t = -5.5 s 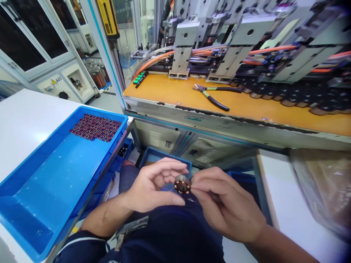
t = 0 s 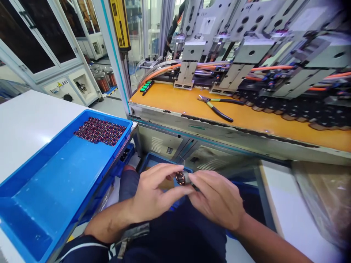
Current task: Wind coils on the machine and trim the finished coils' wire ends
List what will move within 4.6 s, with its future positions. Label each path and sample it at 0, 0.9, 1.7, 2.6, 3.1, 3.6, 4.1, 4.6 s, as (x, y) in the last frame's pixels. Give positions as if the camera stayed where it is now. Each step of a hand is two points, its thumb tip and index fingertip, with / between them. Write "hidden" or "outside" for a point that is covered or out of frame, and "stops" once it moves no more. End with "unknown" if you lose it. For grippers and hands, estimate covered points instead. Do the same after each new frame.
copper-wound stator coil: (182, 178) (179, 178) (166, 172) (168, 165) (168, 169) (168, 170) (167, 171) (167, 175)
green and black wire cutters: (213, 104) (213, 104) (210, 103) (190, 201) (189, 197) (189, 198) (189, 200) (195, 196)
left hand: (193, 193)/(188, 170) (182, 186)/(190, 177) (167, 180)/(172, 175) (168, 172)/(173, 166) (168, 176)/(174, 170) (168, 176)/(173, 171) (168, 178)/(173, 173) (168, 187)/(158, 173)

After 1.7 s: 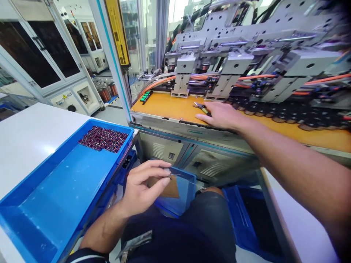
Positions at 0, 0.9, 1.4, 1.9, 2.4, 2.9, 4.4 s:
green and black wire cutters: (205, 110) (191, 200) (188, 195) (188, 197) (188, 198) (194, 194) (192, 192)
left hand: (168, 181)/(172, 175) (169, 174)/(173, 167) (169, 177)/(174, 171) (169, 178)/(173, 172) (169, 179)/(173, 173) (170, 188)/(160, 174) (169, 187)/(163, 173)
right hand: (196, 115)/(201, 108) (197, 223)/(187, 190) (194, 217)/(185, 185) (195, 220)/(185, 187) (193, 217)/(183, 189) (203, 218)/(191, 187) (200, 213)/(186, 185)

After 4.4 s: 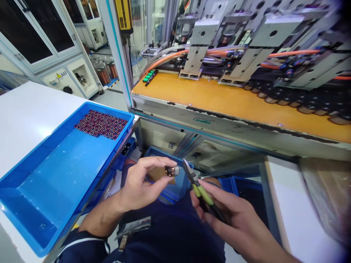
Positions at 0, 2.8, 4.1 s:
green and black wire cutters: (199, 189) (177, 71) (177, 71)
left hand: (171, 181)/(165, 166) (231, 107)/(247, 65) unknown
right hand: (203, 209)/(190, 180) outside outside

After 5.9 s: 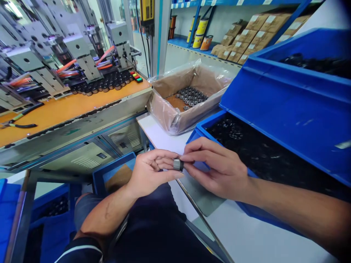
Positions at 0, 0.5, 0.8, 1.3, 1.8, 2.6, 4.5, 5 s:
silver metal stator core: (177, 164) (172, 164) (172, 164) (172, 162) (173, 164) (173, 164) (157, 159) (156, 153)
black plastic end cap: (182, 166) (177, 165) (177, 165) (178, 163) (178, 165) (178, 165) (153, 159) (152, 153)
left hand: (185, 181)/(177, 157) (180, 180)/(174, 155) (180, 181)/(174, 156) (180, 178)/(173, 155) (181, 181)/(174, 157) (182, 183)/(174, 158) (159, 163)/(157, 157) (169, 164)/(163, 147)
right hand: (186, 160)/(182, 161) (184, 166)/(177, 162) (183, 168)/(178, 161) stops

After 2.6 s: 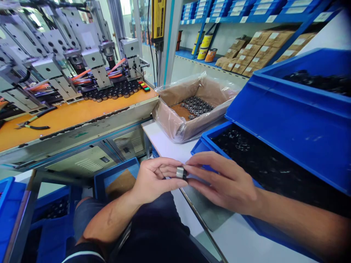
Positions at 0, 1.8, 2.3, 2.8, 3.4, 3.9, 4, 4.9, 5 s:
silver metal stator core: (180, 172) (164, 166) (163, 160) (159, 158) (180, 167) (178, 172) (177, 172) (183, 174) (184, 170)
black plastic end cap: (185, 174) (161, 166) (160, 160) (156, 158) (175, 167) (174, 171) (174, 171) (182, 177) (182, 172)
black plastic end cap: hidden hidden hidden (222, 138) (187, 168) (184, 173) (183, 173) (183, 169) (185, 167)
left hand: (189, 193)/(181, 166) (166, 171)/(165, 164) (176, 172)/(170, 155) (169, 169)/(165, 150) (191, 181)/(185, 160) (191, 188)/(184, 164) (190, 189)/(183, 165) (194, 188)/(184, 165) (189, 181)/(186, 160)

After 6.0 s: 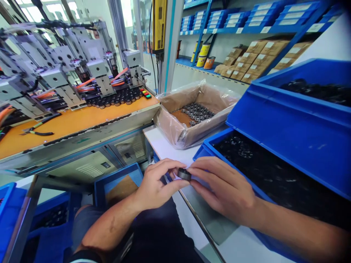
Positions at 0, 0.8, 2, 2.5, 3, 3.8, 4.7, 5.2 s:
silver metal stator core: (184, 175) (166, 155) hidden hidden hidden hidden hidden hidden
black plastic end cap: (185, 171) (168, 151) hidden hidden hidden hidden hidden hidden
silver metal stator core: hidden hidden hidden hidden hidden (166, 174) (179, 177) (183, 178)
black plastic end cap: hidden hidden hidden hidden hidden (184, 175) (190, 180) (189, 180)
left hand: (188, 185)/(187, 167) (164, 155)/(163, 148) unknown

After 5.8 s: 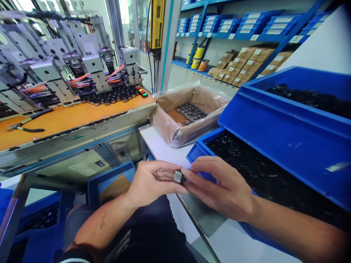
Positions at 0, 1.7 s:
silver metal stator core: (178, 177) (151, 168)
black plastic end cap: (183, 178) (148, 168)
left hand: (188, 196)/(181, 170) (161, 182)/(159, 161)

